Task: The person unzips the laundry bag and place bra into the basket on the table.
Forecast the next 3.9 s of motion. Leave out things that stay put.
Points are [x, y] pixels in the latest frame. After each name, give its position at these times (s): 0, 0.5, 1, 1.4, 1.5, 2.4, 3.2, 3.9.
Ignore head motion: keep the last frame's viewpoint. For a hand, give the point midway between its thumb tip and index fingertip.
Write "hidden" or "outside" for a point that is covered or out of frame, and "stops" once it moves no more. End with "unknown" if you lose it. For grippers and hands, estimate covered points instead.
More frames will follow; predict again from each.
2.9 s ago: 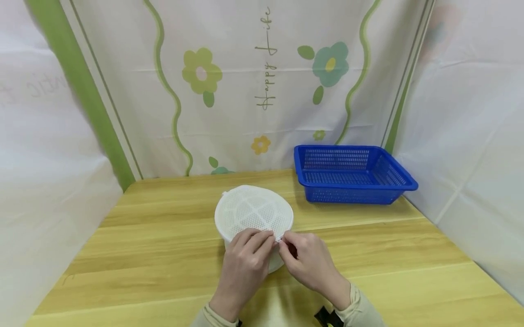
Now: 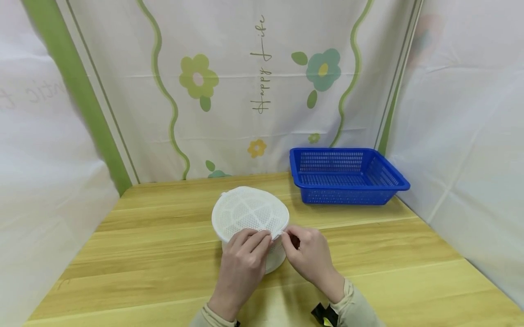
right hand: [285, 243] [279, 246] [281, 245] [281, 242] [283, 240] [277, 250] [283, 241] [278, 249]

